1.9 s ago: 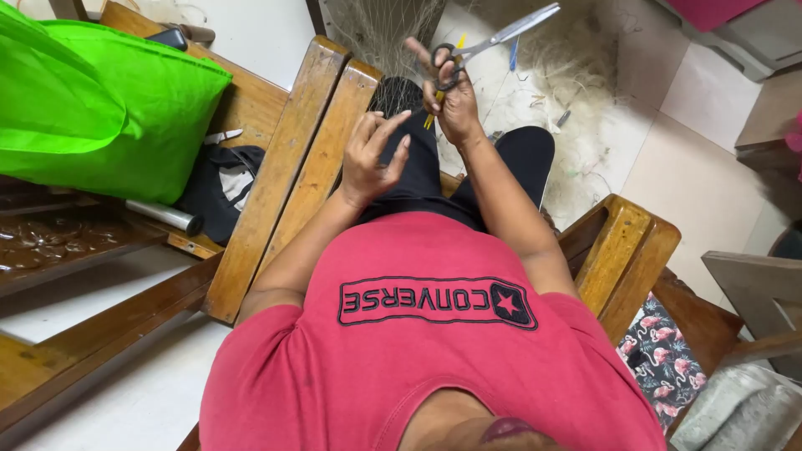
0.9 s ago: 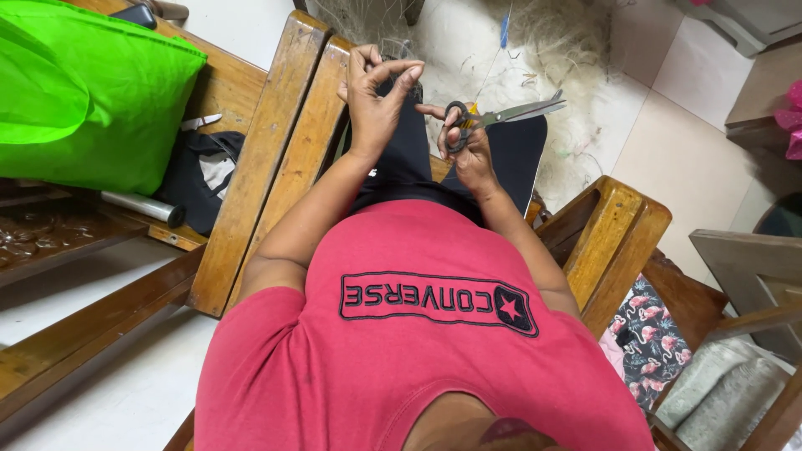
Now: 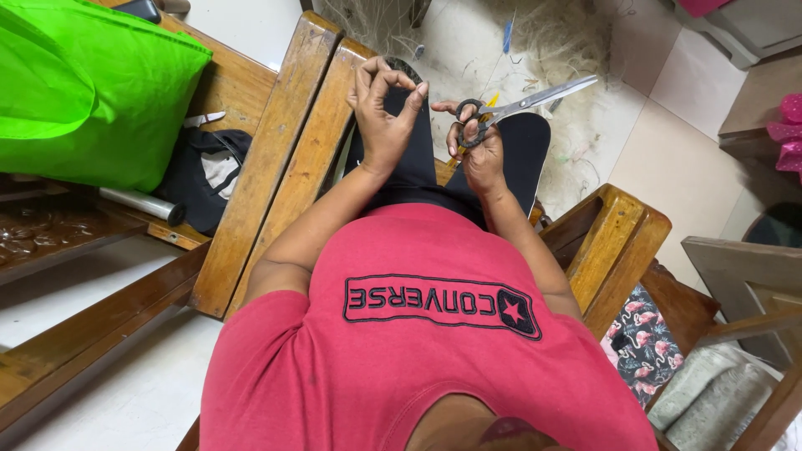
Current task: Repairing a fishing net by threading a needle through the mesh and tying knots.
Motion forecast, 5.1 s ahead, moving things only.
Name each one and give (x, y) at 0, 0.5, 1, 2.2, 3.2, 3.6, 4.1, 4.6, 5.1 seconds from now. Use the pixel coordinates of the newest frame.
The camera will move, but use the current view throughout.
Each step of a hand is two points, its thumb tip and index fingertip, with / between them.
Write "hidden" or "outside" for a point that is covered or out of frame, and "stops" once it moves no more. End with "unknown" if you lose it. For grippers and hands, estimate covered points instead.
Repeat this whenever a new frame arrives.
black-handled metal scissors: (511, 108) (516, 124) (520, 138) (539, 111) (477, 128) (472, 126) (467, 126) (472, 127) (480, 136)
yellow netting needle: (476, 128) (479, 143) (484, 149) (474, 166) (509, 164) hidden hidden hidden (501, 211)
translucent fishing net: (383, 35) (383, 36) (393, 41) (403, 39) (379, 38) stops
left hand: (426, 88)/(412, 88) (423, 91)/(415, 88) (439, 101)/(440, 103) (446, 96)/(438, 101) (415, 95)/(403, 101) (420, 96)/(407, 101) (421, 99)/(413, 102) (425, 101)/(416, 105) (429, 99)/(420, 102)
right hand: (472, 118)/(461, 122) (476, 130)/(465, 134) (477, 143)/(468, 144) (503, 118)/(488, 123) (497, 157)/(508, 156) (478, 160)/(507, 151) (484, 154)/(501, 150) (493, 156)/(504, 152) (479, 172)/(493, 172)

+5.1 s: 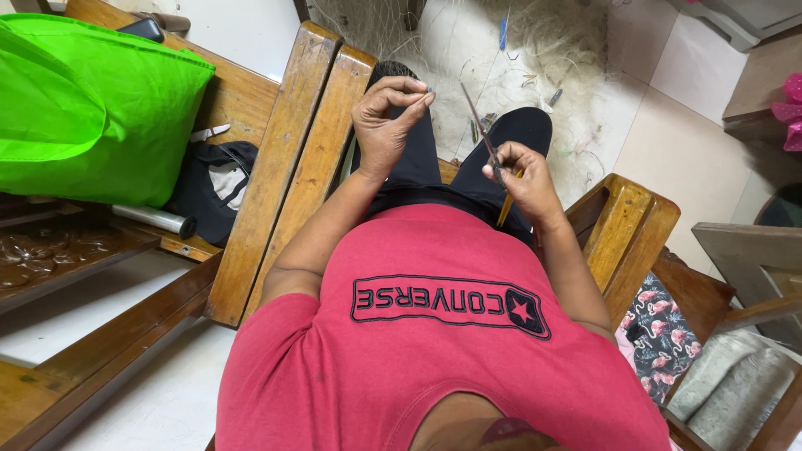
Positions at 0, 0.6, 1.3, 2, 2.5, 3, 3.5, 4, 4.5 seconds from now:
black-handled metal scissors: (482, 133) (465, 128) (469, 124) (473, 128) (271, 174) (273, 182) (281, 169) stops
yellow netting needle: (508, 205) hidden hidden hidden (363, 124) (347, 131) (393, 115) (468, 90) (467, 72)
translucent fishing net: (382, 40) (385, 40) (384, 41) (385, 44) (386, 38) (387, 39) (378, 14) (389, 40) (387, 38)
left hand: (430, 99)/(422, 103) (432, 105)/(425, 109) (433, 104)/(424, 111) (430, 101)/(425, 104) (419, 99)/(415, 90) (412, 97)/(411, 95) (397, 90)/(417, 94) (430, 112)/(438, 94) (439, 107)/(436, 88)
right hand: (484, 169)/(497, 168) (476, 160)/(495, 153) (489, 152)/(503, 146) (482, 154)/(496, 148) (287, 145)/(287, 144) (295, 168)/(299, 173) (389, 113)/(386, 119) (549, 3)/(512, 27) (472, 60)/(457, 40)

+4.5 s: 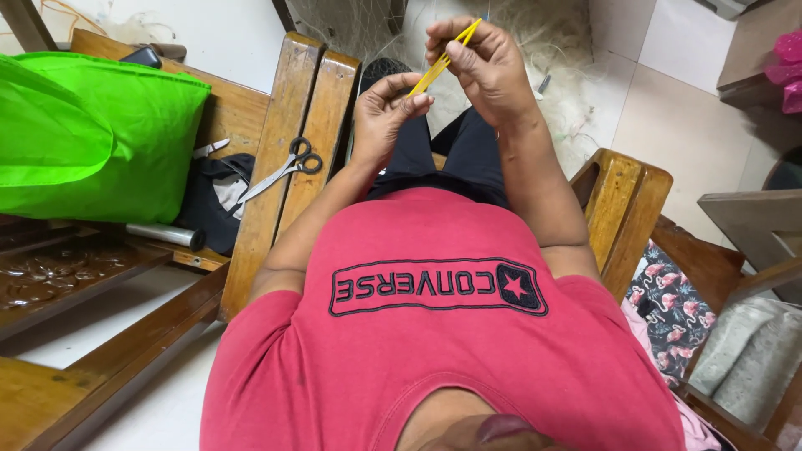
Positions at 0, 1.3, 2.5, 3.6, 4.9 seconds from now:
yellow netting needle: (445, 59) (452, 50) (544, 69) (621, 68) (446, 63)
left hand: (424, 97)/(420, 80) (436, 107)/(435, 94) (412, 104)/(411, 97) (403, 106)/(404, 100) (403, 107)/(404, 103)
right hand: (448, 47)/(433, 30) (439, 44)/(433, 24) (558, 48)/(534, 50) (639, 37)/(614, 35) (423, 64)/(428, 72)

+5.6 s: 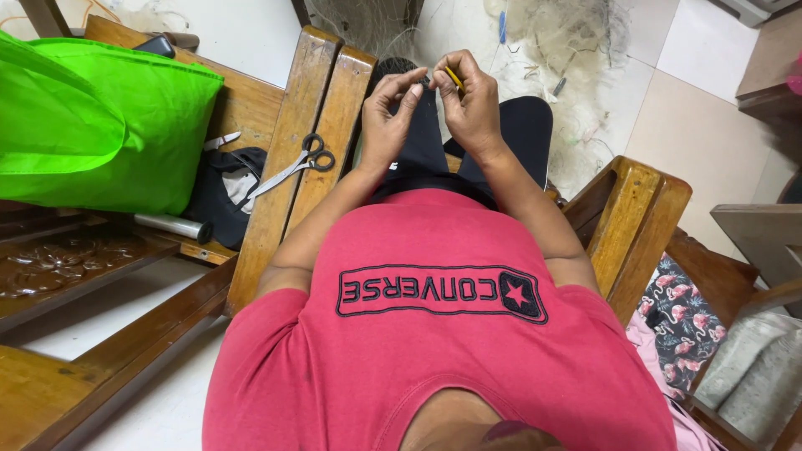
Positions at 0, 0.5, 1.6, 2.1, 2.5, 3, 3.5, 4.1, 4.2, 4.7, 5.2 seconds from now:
yellow netting needle: (454, 78) (449, 82) (417, 41) (421, 55) (422, 41) (430, 46) (428, 42) (432, 53) (434, 47) (444, 103) (472, 126)
translucent fishing net: (382, 38) (383, 38) (387, 32) (388, 34) (389, 33) (395, 32) (398, 27) (400, 33) (397, 29) (403, 37) (407, 40)
right hand: (434, 70)/(436, 74) (433, 71)/(436, 74) (444, 19)/(446, 34) (430, 17)/(445, 35) (430, 39)/(431, 49) (443, 31)/(430, 38) (441, 20)/(430, 33) (441, 33)/(431, 49) (451, 50)/(433, 66) (442, 141)/(434, 143) (464, 131)/(465, 123)

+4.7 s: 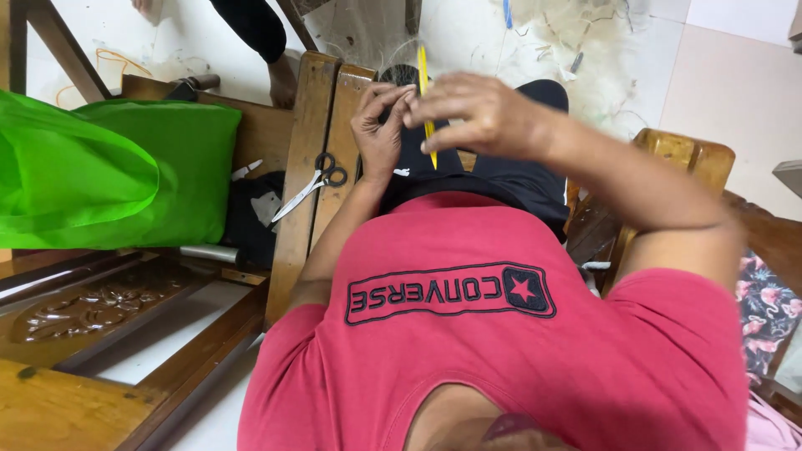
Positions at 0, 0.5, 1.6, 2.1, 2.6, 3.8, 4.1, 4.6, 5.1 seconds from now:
yellow netting needle: (427, 106) (466, 124) (451, 161) (454, 69) (441, 82) (478, 127) (481, 163) (447, 158) (463, 84)
left hand: (408, 96)/(410, 86) (413, 95)/(416, 85) (416, 97)/(421, 95) (409, 94)/(413, 84) (409, 95)/(413, 86) (411, 91)/(413, 83) (410, 91)/(414, 84) (420, 97)/(426, 93) (418, 104)/(421, 95)
right hand: (430, 145)/(424, 147) (458, 130)/(459, 121) (412, 179)/(403, 177) (452, 60)/(440, 32) (430, 75)/(436, 45) (461, 126)/(466, 107) (453, 166)/(436, 157) (413, 170)/(403, 168) (470, 70)/(441, 49)

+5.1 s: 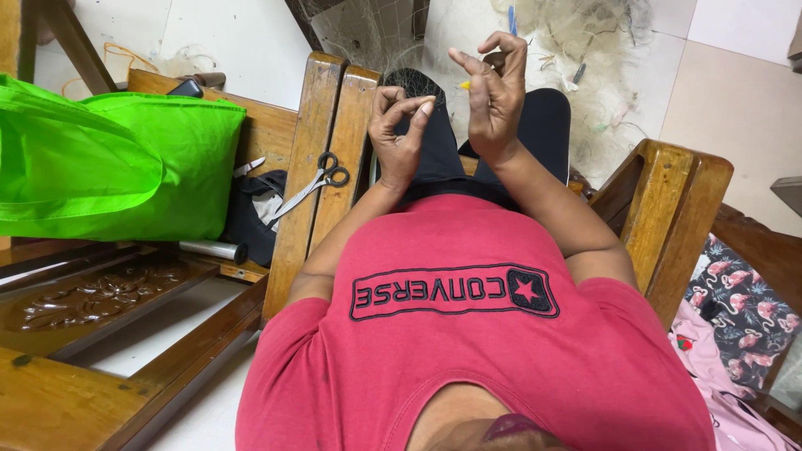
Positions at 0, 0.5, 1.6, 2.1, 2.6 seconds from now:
yellow netting needle: (472, 85) (449, 91) (514, 134) (473, 159) (477, 149)
translucent fishing net: (392, 48) (390, 48) (386, 54) (397, 69) (393, 67)
left hand: (426, 104)/(429, 95) (427, 103)/(432, 98) (427, 100)/(430, 94) (405, 109)/(402, 103) (405, 117)/(400, 106)
right hand: (480, 71)/(451, 51) (450, 78)/(458, 62) (487, 122)/(491, 106) (446, 153)/(435, 150) (449, 145)/(439, 143)

